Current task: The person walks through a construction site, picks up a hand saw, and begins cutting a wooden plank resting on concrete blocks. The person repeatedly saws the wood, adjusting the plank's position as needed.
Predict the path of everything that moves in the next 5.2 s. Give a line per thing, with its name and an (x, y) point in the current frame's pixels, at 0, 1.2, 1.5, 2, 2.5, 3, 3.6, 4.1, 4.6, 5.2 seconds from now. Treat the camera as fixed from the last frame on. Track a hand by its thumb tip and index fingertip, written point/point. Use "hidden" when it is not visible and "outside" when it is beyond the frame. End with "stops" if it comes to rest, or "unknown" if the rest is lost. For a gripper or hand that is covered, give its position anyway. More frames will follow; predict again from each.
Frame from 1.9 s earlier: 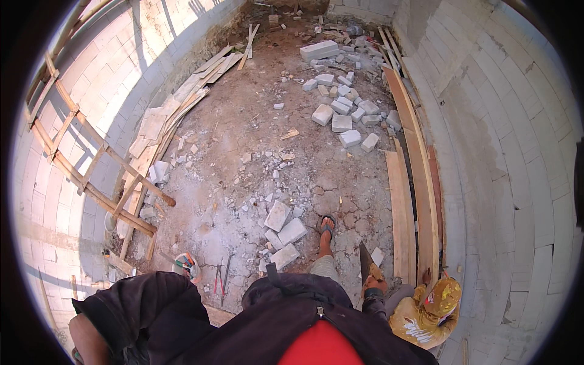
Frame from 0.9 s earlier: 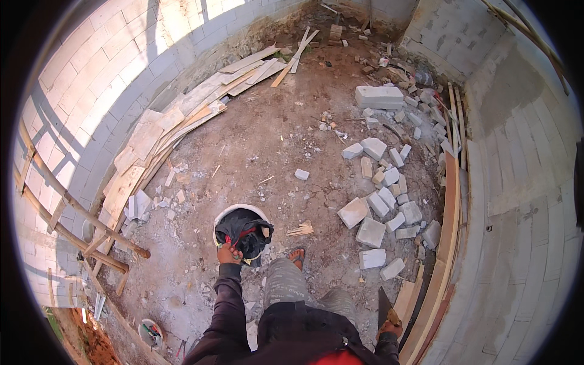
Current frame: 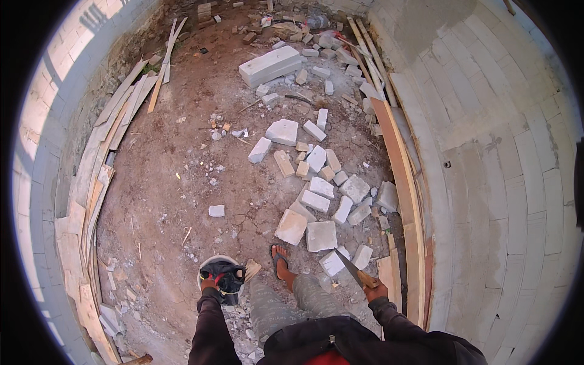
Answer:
hand saw with wooden handle: (356, 272) hidden hidden (341, 132) (349, 118) (345, 126) (335, 115) (343, 109) (348, 95) (336, 76)
left hand: (209, 273)/(213, 274) (225, 100)/(222, 105) (213, 134)/(210, 136) (233, 179)/(229, 182) (247, 92)/(248, 92) (257, 78)/(257, 77) (265, 59)/(265, 60) (310, 47)/(309, 48) (339, 49)/(338, 49) (366, 68)/(366, 68)
right hand: (363, 289)/(369, 280) (330, 104)/(332, 108) (321, 94)/(324, 98) (342, 135)/(346, 140) (351, 121)/(350, 124) (342, 127)/(342, 132) (330, 116)/(331, 119) (339, 105)/(337, 109) (342, 86)/(341, 91) (331, 64)/(331, 68)

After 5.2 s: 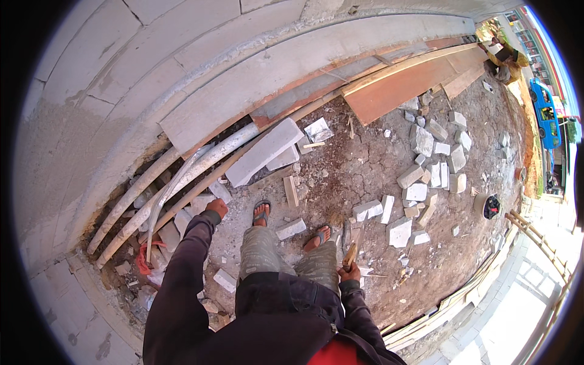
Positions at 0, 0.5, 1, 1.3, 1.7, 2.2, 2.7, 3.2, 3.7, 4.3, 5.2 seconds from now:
hand saw with wooden handle: (350, 248) (348, 246) (347, 259) (342, 255) (341, 255) (342, 255) (341, 248) (334, 247) (333, 257) (355, 269) hidden
left hand: (228, 209)/(224, 209) (282, 222)/(275, 217) (295, 203)/(282, 202) (283, 205)/(284, 205) (277, 197)/(269, 185) (260, 189)/(261, 181) (273, 211)/(269, 200) (254, 258)/(249, 255) (257, 275)/(253, 266) (338, 218)/(337, 213) (403, 118)/(399, 116)
right hand: (337, 269)/(345, 265) (323, 283)/(329, 276) (327, 295)/(335, 285) (323, 291)/(333, 285) (325, 293)/(334, 282) (323, 290)/(337, 285) (324, 284)/(336, 276) (317, 276)/(325, 268) (314, 278)/(322, 273) (341, 278)/(341, 277) (420, 158)/(418, 158)

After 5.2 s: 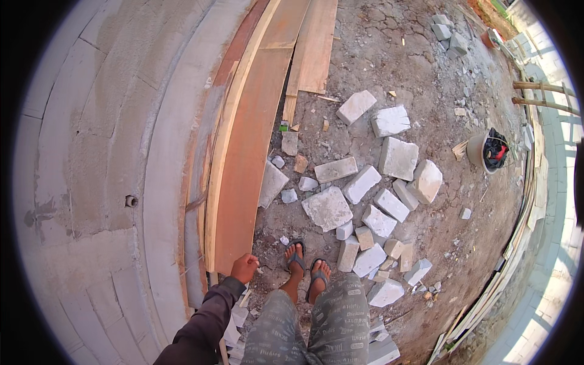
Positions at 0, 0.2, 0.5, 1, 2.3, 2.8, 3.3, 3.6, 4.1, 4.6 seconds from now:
hand saw with wooden handle: hidden hidden hidden hidden hidden (326, 360) (298, 363) (293, 364) (355, 339) (388, 298)
long narrow wooden beam: (297, 55) (297, 55) (297, 55) (294, 62) (312, 113) (308, 151) (344, 183) (392, 188) stops
wide plywood board: (317, 46) (317, 46) (317, 46) (317, 46) (366, 87) (386, 146) (436, 213) (468, 223) stops
left hand: (258, 264)/(255, 261) (269, 222)/(263, 213) (291, 150)/(282, 137) (292, 110)/(280, 104) (329, 172)/(323, 174) (334, 247)/(322, 240) (408, 280)/(390, 277) outside/(442, 356) (293, 245)/(294, 236) (338, 159)/(354, 145)
right hand: (336, 240)/(337, 236) (335, 174)/(336, 171) (331, 171)/(335, 170) (328, 180)/(331, 179) (337, 326)/(340, 324) outside (288, 364)/outside outside (334, 354)/(338, 355) (363, 322)/(365, 323)

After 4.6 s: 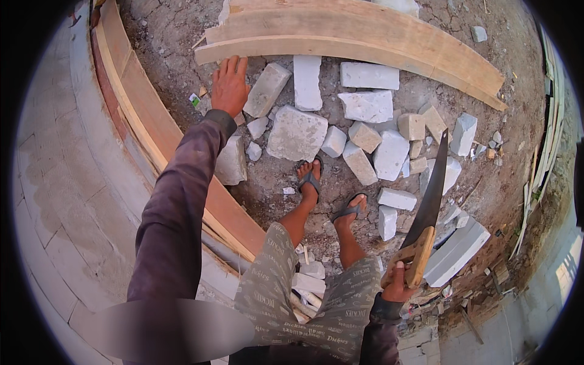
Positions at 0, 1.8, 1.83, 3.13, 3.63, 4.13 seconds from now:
hand saw with wooden handle: (427, 214) (438, 112) (434, 110) (438, 88) (413, 72) (403, 68)
long narrow wooden beam: (365, 52) (428, 35) (424, 32) (436, 30) (425, 28) (424, 28)
wide plywood board: (360, 25) (443, 28) (440, 25) (443, 27) (440, 25) (438, 21)
left hand: (246, 87)/(244, 59) (378, 23)/(377, 5) (376, 22)/(375, 4) (373, 6)/outside (381, 14)/outside (400, 25)/(390, 2)
right hand: (401, 265)/(408, 262) (410, 163)/(413, 166) (408, 161)/(411, 164) (416, 124)/(419, 127) (399, 109)/(403, 111) (387, 105)/(390, 108)

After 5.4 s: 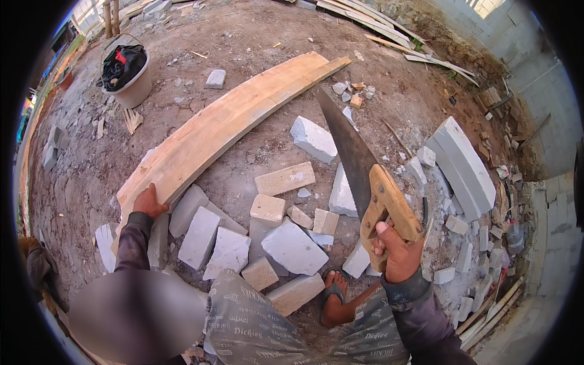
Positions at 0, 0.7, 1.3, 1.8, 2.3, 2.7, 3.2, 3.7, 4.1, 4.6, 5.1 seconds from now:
hand saw with wooden handle: (365, 178) (424, 218) (327, 178) stops
long narrow wooden beam: (214, 141) (220, 105) (228, 126) (278, 132) (246, 112) (236, 112) (295, 140) (316, 130) (292, 129) (313, 113) (256, 100)
wide plywood board: (212, 120) (225, 138) (248, 163) (300, 172) (312, 177) (320, 187) (313, 190) (348, 137) (335, 122) (356, 115) (360, 147)
left hand: (167, 208)/(153, 191) (150, 178)/(161, 184) (190, 180)/(203, 197) (263, 201)/(259, 203) (213, 168)/(210, 194) (195, 175)/(193, 199) (277, 227)/(270, 232) (332, 269)/(307, 266) (299, 285)/(262, 286) (328, 269)/(291, 276) (208, 242)/(172, 239)
right hand: (382, 227)/(388, 228) (424, 243)/(432, 238) (214, 196)/(247, 196) (274, 199)/(277, 192) (322, 212)/(318, 203) (334, 227)/(332, 219) (317, 234)/(316, 216) (353, 201)/(362, 171) (335, 210)/(349, 184) (367, 190)/(374, 169) (384, 174)/(377, 159)

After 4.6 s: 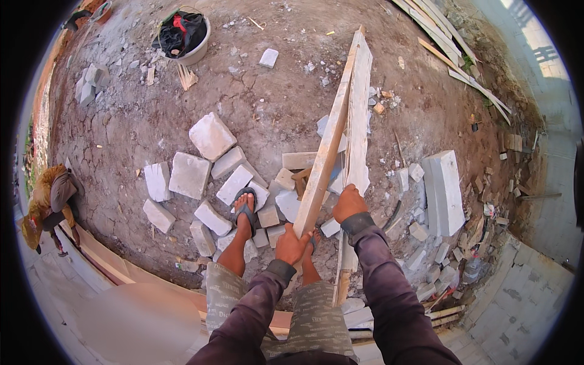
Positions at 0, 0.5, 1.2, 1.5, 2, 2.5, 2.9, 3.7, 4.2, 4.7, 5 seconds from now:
long narrow wooden beam: (332, 141) (299, 131) (281, 111) (276, 151) (231, 153) (178, 170) (184, 158) (132, 150) (236, 231) (215, 194) (201, 177)
wide plywood board: (359, 151) (352, 172) (264, 126) (293, 163) (248, 189) (274, 150) (279, 163) (229, 75) stops
left hand: (309, 232)/(290, 229) (258, 208)/(237, 202) (180, 199)/(171, 173) (190, 290)/(182, 272) (163, 265)/(169, 254) (140, 218)/(130, 204) (126, 215)/(134, 215) (148, 289)/(126, 271) (253, 317)/(231, 310) (217, 267)/(202, 258) (199, 234)/(190, 224)
right hand: (340, 204)/(350, 192) (351, 201)/(355, 188) (248, 166)/(251, 155) (294, 185)/(300, 173) (277, 101)/(297, 99) (246, 125)/(260, 123) (281, 182)/(290, 184) (213, 131)/(218, 129) (304, 190)/(313, 179) (306, 185)/(315, 177) (310, 185)/(318, 178)

